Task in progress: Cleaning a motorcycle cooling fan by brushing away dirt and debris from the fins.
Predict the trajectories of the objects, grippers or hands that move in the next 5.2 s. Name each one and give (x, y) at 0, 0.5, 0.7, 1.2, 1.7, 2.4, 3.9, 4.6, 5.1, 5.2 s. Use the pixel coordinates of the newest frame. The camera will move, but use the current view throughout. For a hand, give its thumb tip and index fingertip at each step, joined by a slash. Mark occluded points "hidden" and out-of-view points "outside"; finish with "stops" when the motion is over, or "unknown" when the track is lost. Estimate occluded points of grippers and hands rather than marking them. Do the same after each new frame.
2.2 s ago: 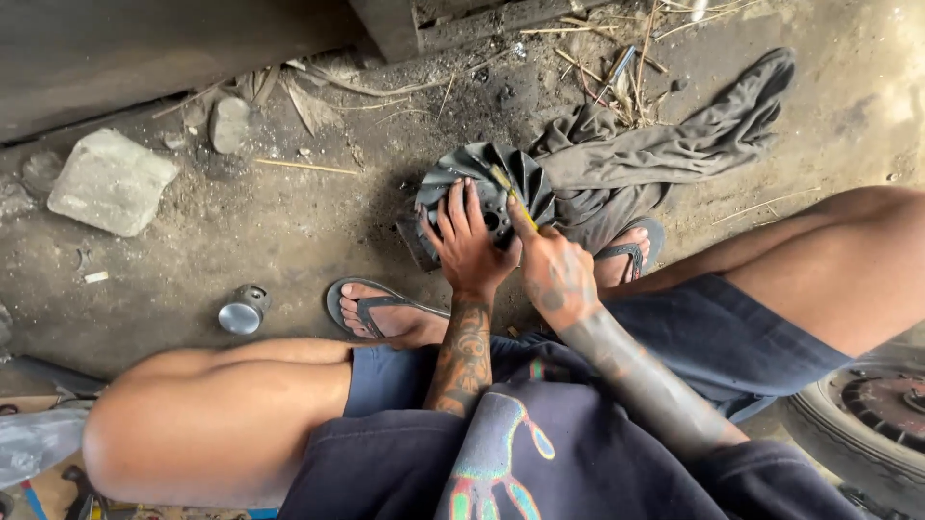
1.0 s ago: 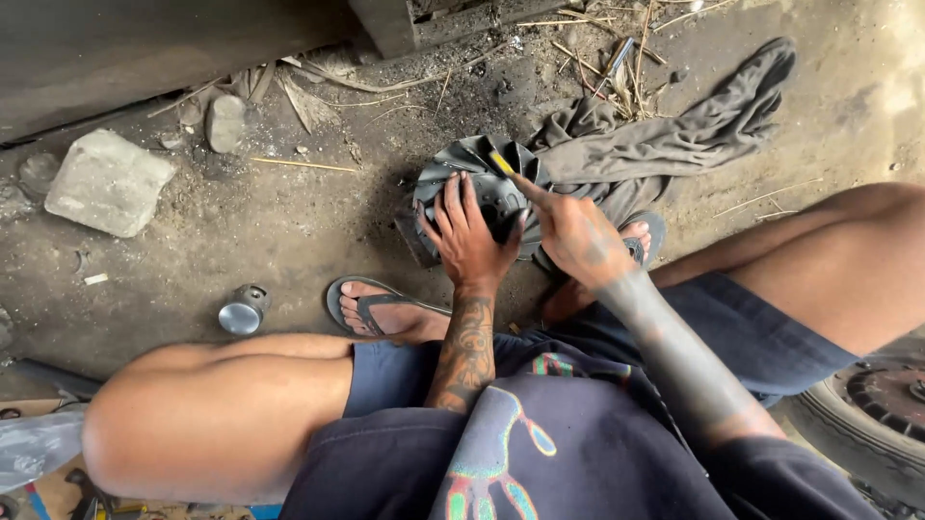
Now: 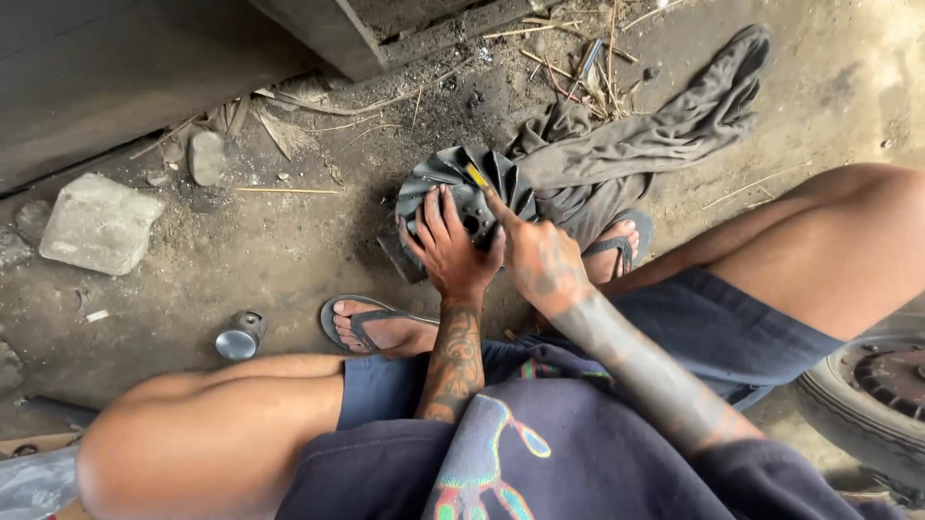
yellow toothbrush: (491, 195) (479, 168) (484, 181) (492, 175) (470, 139) (628, 99) (544, 116) (487, 94) (490, 128) (488, 181)
round black finned cooling fan: (464, 208) (469, 207) (468, 207) (467, 204) (466, 206) (472, 227) (463, 214) stops
left hand: (501, 221)/(444, 187) (479, 224)/(448, 182) (489, 222)/(448, 184) (505, 225)/(450, 181) (516, 210)/(443, 177) (513, 231)/(449, 200) (401, 308)/(378, 246) (435, 329)/(412, 272) (455, 318)/(427, 294) (450, 317)/(425, 297)
right hand: (511, 237)/(491, 198) (499, 214)/(476, 168) (508, 242)/(487, 185) (523, 212)/(496, 180) (492, 149)/(468, 139) (650, 132)/(636, 70) (570, 103)/(543, 100) (500, 68)/(491, 83) (503, 110)/(502, 109) (501, 172)/(497, 165)

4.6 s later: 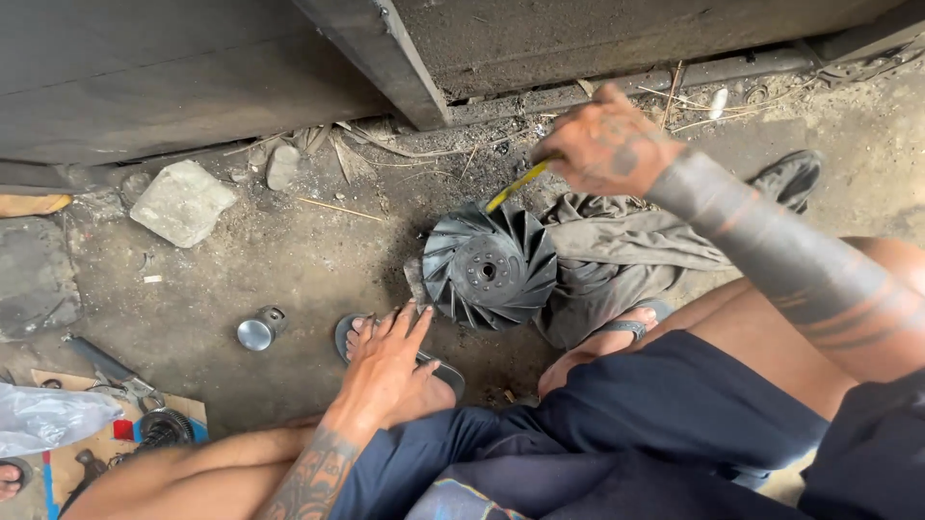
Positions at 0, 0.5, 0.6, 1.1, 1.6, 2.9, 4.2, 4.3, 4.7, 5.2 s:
yellow toothbrush: (532, 173) (528, 200) (515, 247) (489, 144) (497, 194) (470, 182) (688, 184) (679, 181) (655, 212) (546, 239)
left hand: (433, 368)/(425, 309) (454, 362)/(434, 332) (450, 360)/(431, 334) (452, 361)/(433, 346) (456, 365)/(436, 347) (463, 376)/(446, 351) (600, 304)/(609, 282) (572, 284)/(584, 264) (530, 343)/(552, 285) (539, 332)/(547, 277)
right hand: (548, 155)/(538, 164) (543, 190)/(543, 187) (529, 242)/(526, 234) (510, 125)/(500, 122) (510, 182)/(507, 183) (485, 178)/(481, 169) (691, 211)/(683, 215) (691, 208)/(683, 218) (677, 235)/(665, 239) (586, 273)/(564, 246)

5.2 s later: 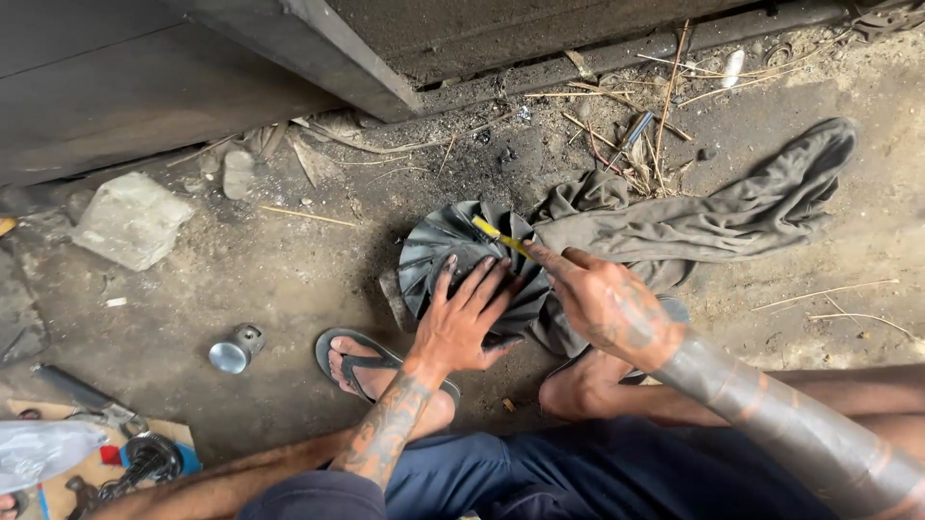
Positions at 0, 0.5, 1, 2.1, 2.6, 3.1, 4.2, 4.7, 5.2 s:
yellow toothbrush: (512, 243) (481, 220) (488, 229) (476, 228) (463, 203) (455, 192) (464, 251) (464, 241) (445, 208)
left hand: (519, 337)/(523, 279) (514, 332)/(515, 282) (514, 333)/(515, 281) (508, 327)/(504, 285) (509, 328)/(506, 282) (508, 329)/(512, 280) (512, 333)/(523, 301) stops
right hand: (557, 281)/(534, 248) (520, 271)/(491, 228) (527, 270)/(505, 243) (511, 288)/(481, 241) (494, 238)/(471, 210) (483, 226)/(461, 200) (488, 358)/(478, 248) (498, 273)/(475, 245) (482, 241)/(459, 220)

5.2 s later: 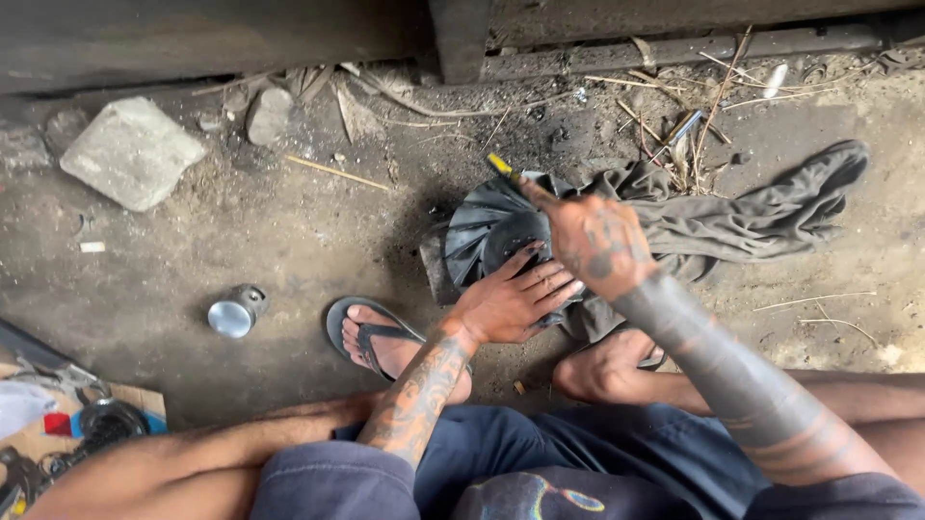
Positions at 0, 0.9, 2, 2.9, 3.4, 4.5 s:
yellow toothbrush: (519, 181) (553, 226) (555, 226) (525, 162) (612, 237) (562, 215)
round black finned cooling fan: (517, 247) (520, 249) (522, 236) (518, 231) (523, 235) (537, 233)
left hand: (562, 314)/(573, 280) (566, 317)/(575, 280) (563, 306)/(551, 284) (561, 308)/(570, 270) (569, 304)/(579, 266) (580, 303)/(589, 267)
right hand: (558, 216)/(528, 195) (602, 270)/(565, 235) (570, 267)/(548, 224) (544, 178)/(547, 167) (629, 284)/(624, 234) (598, 264)/(575, 231)

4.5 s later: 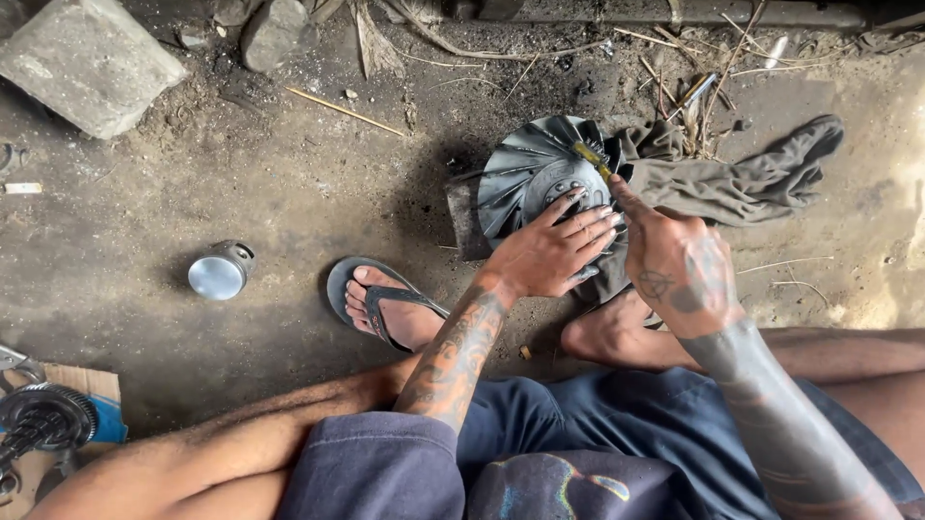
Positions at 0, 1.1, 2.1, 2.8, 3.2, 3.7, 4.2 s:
yellow toothbrush: (606, 172) (571, 137) (622, 183) (626, 176) (552, 118) (616, 165) (490, 161)
right hand: (640, 227)/(616, 191) (600, 190)/(576, 139) (655, 221)/(632, 181) (657, 203)/(643, 181) (583, 134)/(567, 130) (657, 189)/(640, 175) (532, 170)/(499, 147)

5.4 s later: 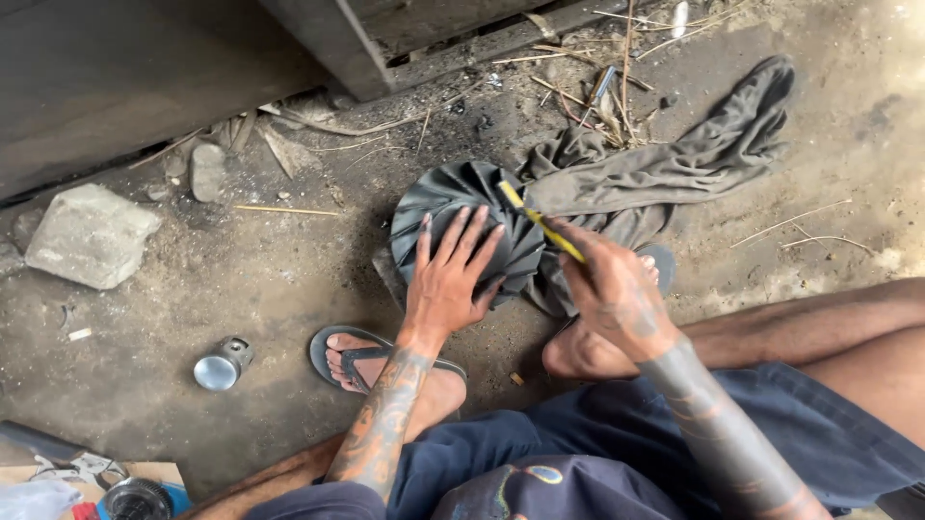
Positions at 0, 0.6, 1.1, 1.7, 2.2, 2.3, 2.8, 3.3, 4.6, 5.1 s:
yellow toothbrush: (539, 221) (503, 212) (410, 176) (509, 201) (505, 216) (491, 202) (471, 193) (451, 178) stops
left hand: (506, 275)/(506, 226) (512, 272)/(500, 230) (506, 274)/(500, 240) (504, 280)/(494, 248) (507, 281)/(498, 247) (509, 280)/(497, 247) (504, 276)/(490, 244) stops
right hand: (566, 265)/(556, 225) (542, 249)/(520, 223) (440, 180)/(423, 183) (551, 222)/(532, 202) (542, 243)/(519, 226) (526, 225)/(498, 211) (521, 213)/(489, 204) (494, 210)/(460, 185) (485, 207)/(448, 189) (487, 204)/(451, 185)

